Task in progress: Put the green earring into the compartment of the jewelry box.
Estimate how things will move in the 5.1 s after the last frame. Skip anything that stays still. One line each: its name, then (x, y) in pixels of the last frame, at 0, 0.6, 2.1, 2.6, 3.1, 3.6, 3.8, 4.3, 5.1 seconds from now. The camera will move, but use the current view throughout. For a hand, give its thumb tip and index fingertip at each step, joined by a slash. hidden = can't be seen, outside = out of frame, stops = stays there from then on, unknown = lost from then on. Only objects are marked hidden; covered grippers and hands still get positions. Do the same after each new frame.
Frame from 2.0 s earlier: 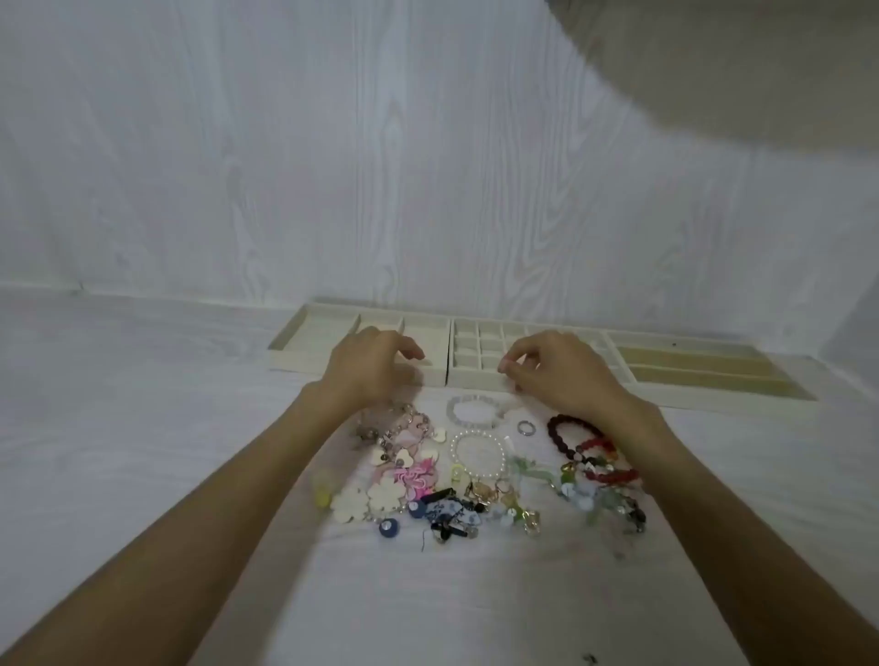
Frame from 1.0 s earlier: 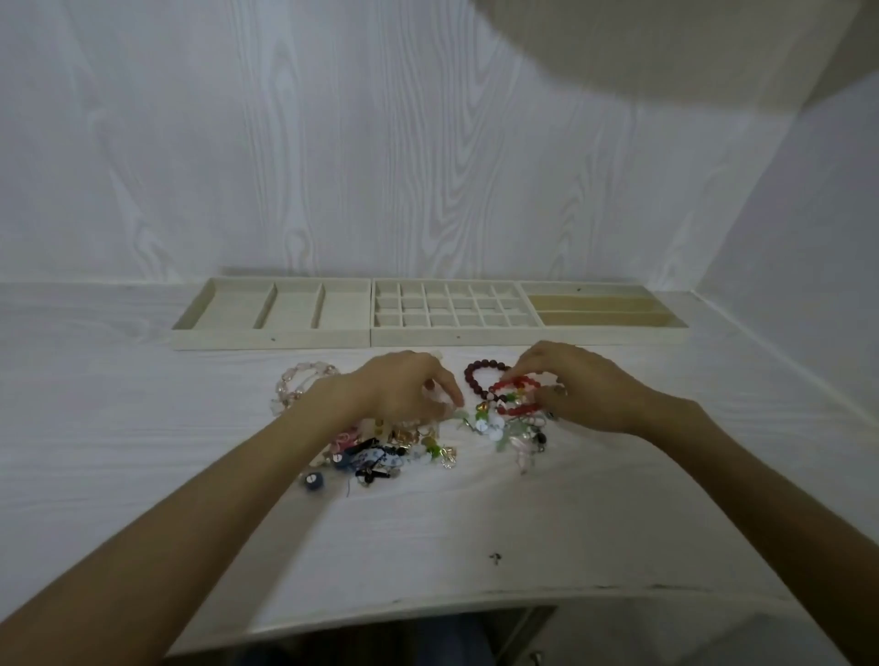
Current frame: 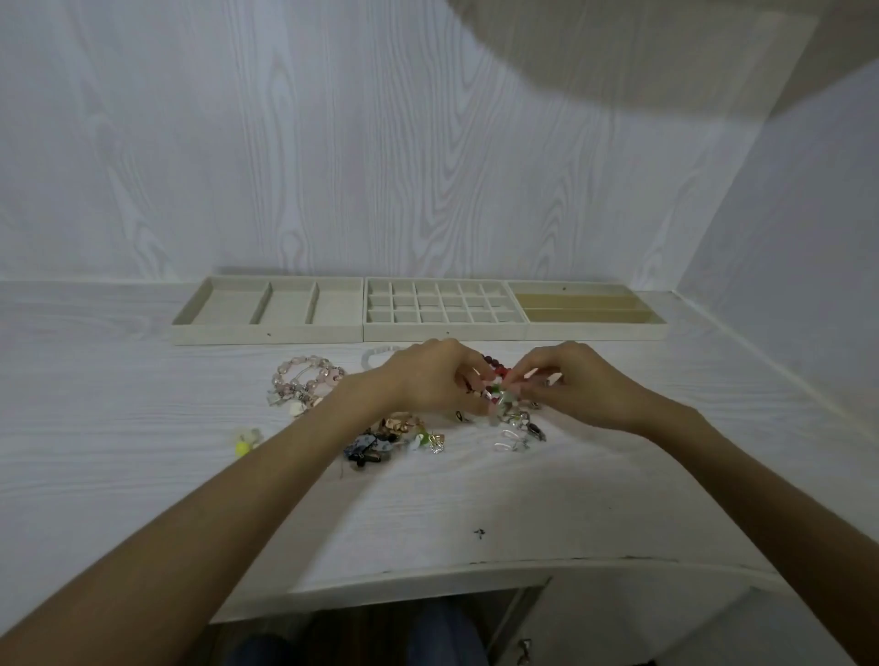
pale green dangling earring: (499, 394) (449, 360) (382, 281) (382, 287) stops
pale green dangling earring: (437, 404) (437, 404) (437, 404) (437, 404) (437, 404) (437, 404) (437, 404) (437, 404) (444, 369)
left hand: (497, 407)/(496, 384) (437, 351)/(460, 343) (377, 276)/(378, 272) (373, 274)/(377, 273) (377, 274)/(378, 273) (375, 271)/(376, 276) (371, 268)/(376, 273) (426, 377)/(440, 376) (438, 371)/(440, 363)
right hand: (508, 390)/(499, 389) (453, 341)/(463, 332) (386, 285)/(386, 281) (405, 279)/(382, 277) (412, 281)/(382, 273) (413, 281)/(393, 290) (424, 286)/(407, 295) (481, 370)/(459, 371) (449, 358)/(449, 361)

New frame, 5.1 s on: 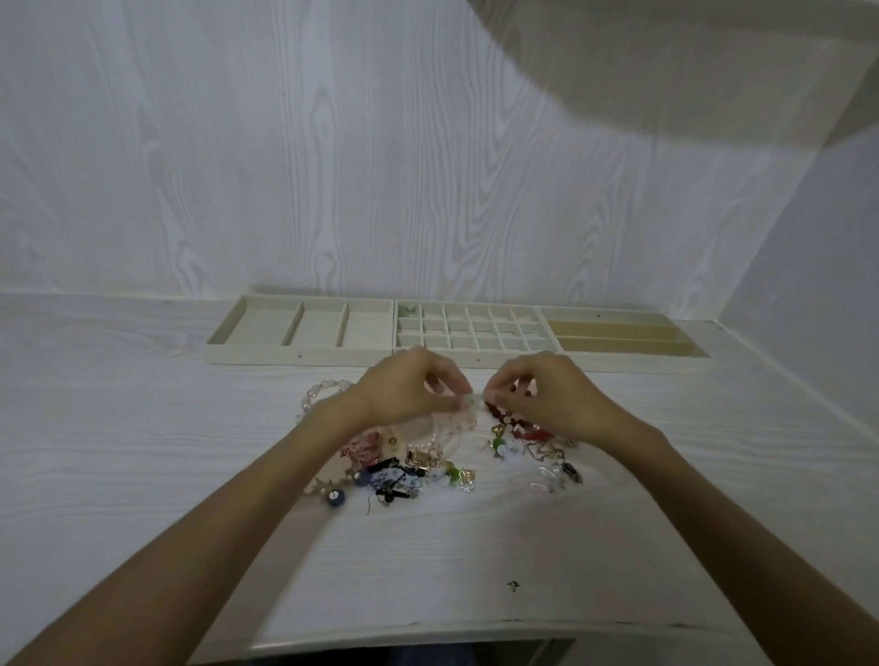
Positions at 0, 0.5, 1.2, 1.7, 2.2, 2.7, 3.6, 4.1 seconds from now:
pale green dangling earring: (475, 401) (424, 295) (421, 299) (413, 311) stops
left hand: (470, 404)/(471, 395) (412, 304)/(420, 299) (414, 301)/(421, 295) (396, 295)/(411, 291) (390, 288)/(407, 301) stops
right hand: (482, 392)/(481, 394) (436, 282)/(430, 285) (426, 294)/(427, 297) (416, 306)/(418, 309) (426, 298)/(413, 299) (432, 319)/(403, 309) (428, 311)/(409, 296) (430, 309)/(406, 296)

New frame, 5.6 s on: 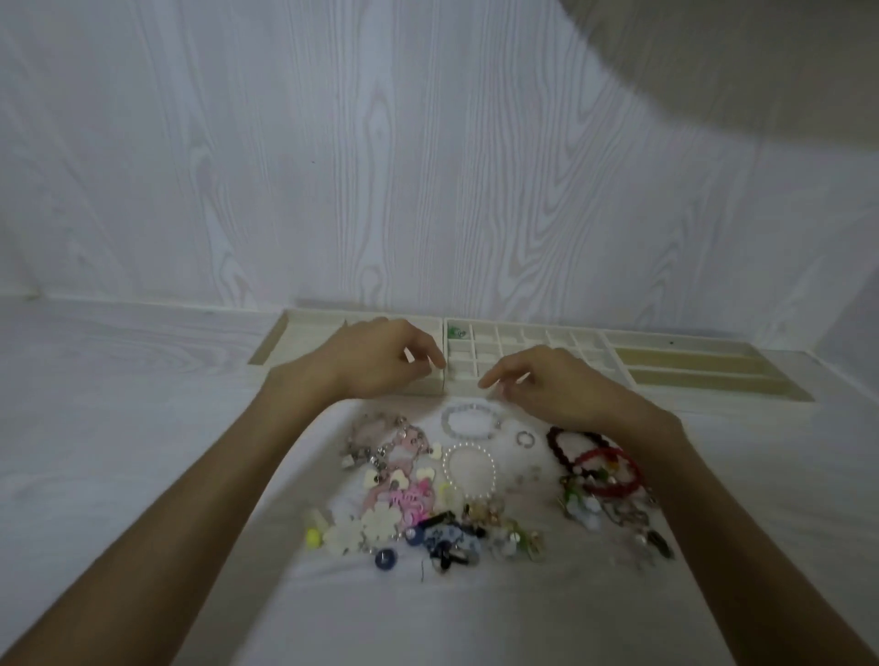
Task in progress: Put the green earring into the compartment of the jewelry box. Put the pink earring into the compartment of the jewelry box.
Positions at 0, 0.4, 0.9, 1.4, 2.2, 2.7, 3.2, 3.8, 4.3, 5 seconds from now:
white flower earring with green leaf: (515, 540) (515, 540) (515, 539) (500, 484) (477, 398) (475, 314) (494, 332) (484, 337) stops
left hand: (431, 362)/(447, 369) (445, 506)/(472, 506) (529, 553)/(525, 530) (535, 550)/(521, 536) (494, 360)/(497, 386) (476, 313)/(474, 310) (495, 337)/(487, 334) (463, 324)/(486, 332) (467, 325)/(494, 334) (493, 418)/(519, 418)
right hand: (498, 383)/(474, 388) (543, 539)/(514, 539) (536, 549)/(533, 547) (549, 534)/(541, 527) (488, 385)/(482, 372) (476, 307)/(477, 307) (494, 328)/(494, 328) (488, 330)/(489, 327) (514, 326)/(500, 329) (602, 439)/(584, 444)

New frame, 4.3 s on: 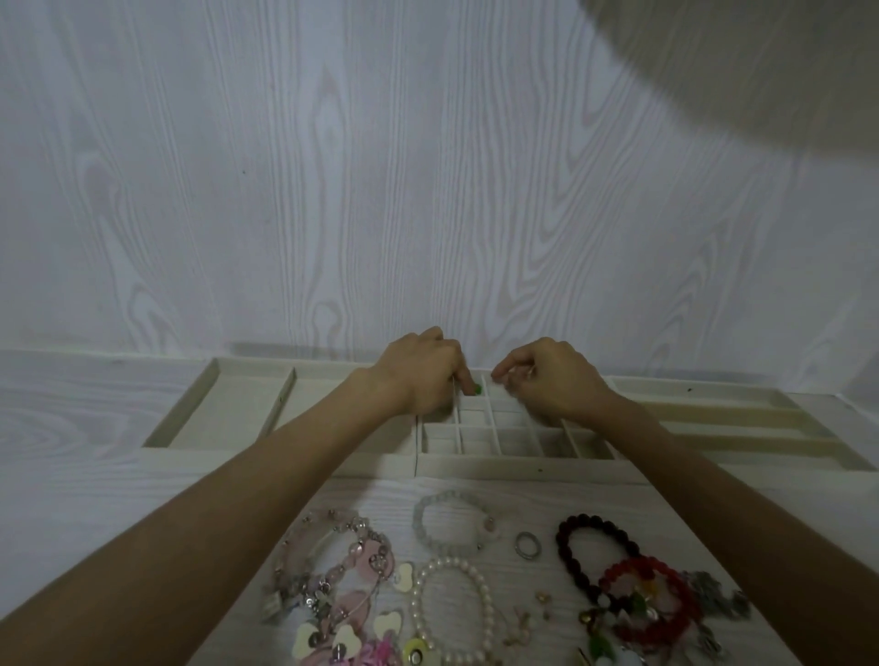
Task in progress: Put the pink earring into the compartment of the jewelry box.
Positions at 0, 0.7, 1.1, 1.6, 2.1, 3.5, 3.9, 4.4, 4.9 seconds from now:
white flower earring with green leaf: (602, 648) (602, 648) (602, 648) (602, 643) (583, 610) (476, 383) stops
left hand: (448, 374)/(482, 384) (486, 535)/(522, 531) (637, 656)/(610, 632) (572, 643)/(615, 662) (565, 615)/(588, 589) (477, 383)/(470, 377) (446, 362)/(459, 364) (441, 358)/(473, 365) (446, 369)/(473, 369)
right hand: (506, 374)/(489, 378) (639, 558)/(614, 565) outside (638, 633)/(610, 618) (600, 646)/(598, 615) (472, 368)/(482, 362) (466, 377)/(473, 374) (519, 376)/(483, 368) (500, 390)/(469, 374)

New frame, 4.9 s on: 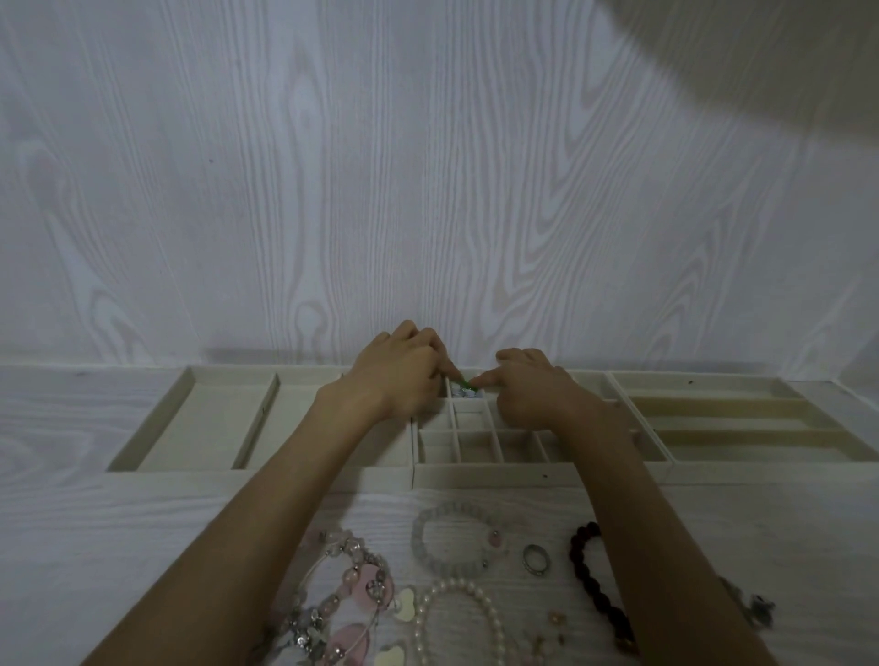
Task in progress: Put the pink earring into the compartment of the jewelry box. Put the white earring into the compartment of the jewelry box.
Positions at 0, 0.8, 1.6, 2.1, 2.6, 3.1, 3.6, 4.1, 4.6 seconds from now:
translucent pale pink earring: outside outside outside outside outside outside outside outside (653, 550)
translucent pale pink earring: outside outside outside outside outside outside outside outside (700, 571)
left hand: (440, 370)/(468, 368) (445, 375)/(473, 368) (499, 518)/(526, 516) (653, 597)/(659, 570) (626, 590)/(637, 583) (643, 644)/(658, 609) outside outside (680, 652)/(705, 571)
right hand: (498, 391)/(464, 374) (501, 382)/(470, 368) (688, 570)/(642, 556) (730, 621)/(682, 595) (669, 620)/(644, 594) outside/(707, 651) outside outside (727, 559)/(678, 556)

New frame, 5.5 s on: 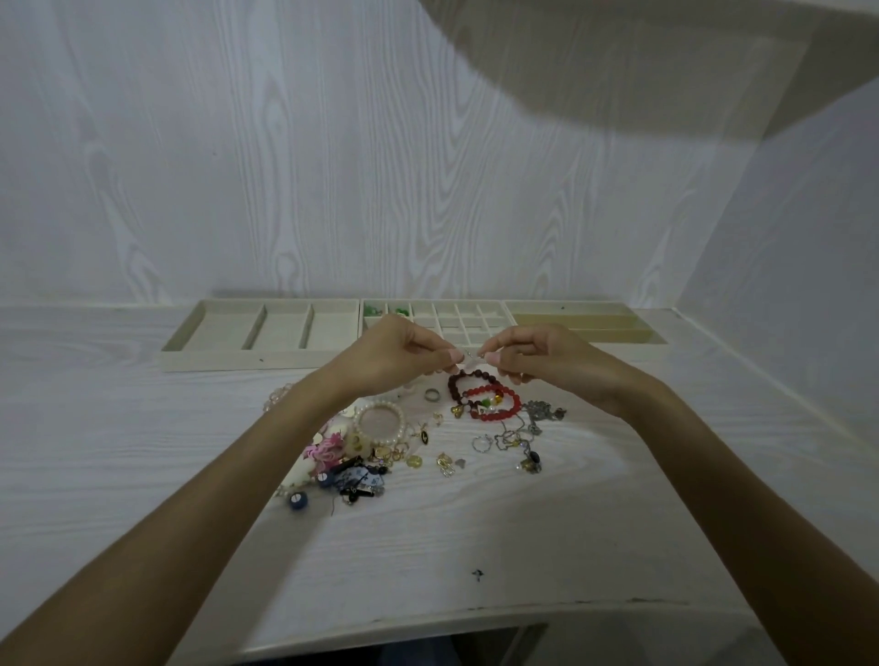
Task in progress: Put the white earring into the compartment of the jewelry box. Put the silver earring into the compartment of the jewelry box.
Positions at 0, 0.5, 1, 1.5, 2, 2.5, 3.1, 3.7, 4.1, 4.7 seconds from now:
translucent pale pink earring: (455, 367) (448, 355) (441, 344) (407, 311) (418, 303) (424, 311) stops
translucent pale pink earring: (482, 361) (474, 368) (458, 350) (416, 310) (425, 302) (426, 312) stops
left hand: (459, 353)/(464, 355) (453, 424)/(447, 425) (436, 328)/(450, 343) (402, 310)/(408, 311) (420, 297)/(417, 300) (428, 309)/(416, 311) (411, 301)/(426, 305) (412, 309)/(425, 309) (399, 320)/(412, 319) (375, 440)/(392, 436)
right hand: (483, 359)/(473, 358) (479, 359)/(463, 355) (465, 341)/(452, 337) (414, 299)/(408, 296) (422, 291)/(420, 288) (432, 291)/(429, 292) (447, 300)/(421, 299) (445, 304)/(421, 302) (436, 322)/(417, 328) (431, 434)/(409, 426)

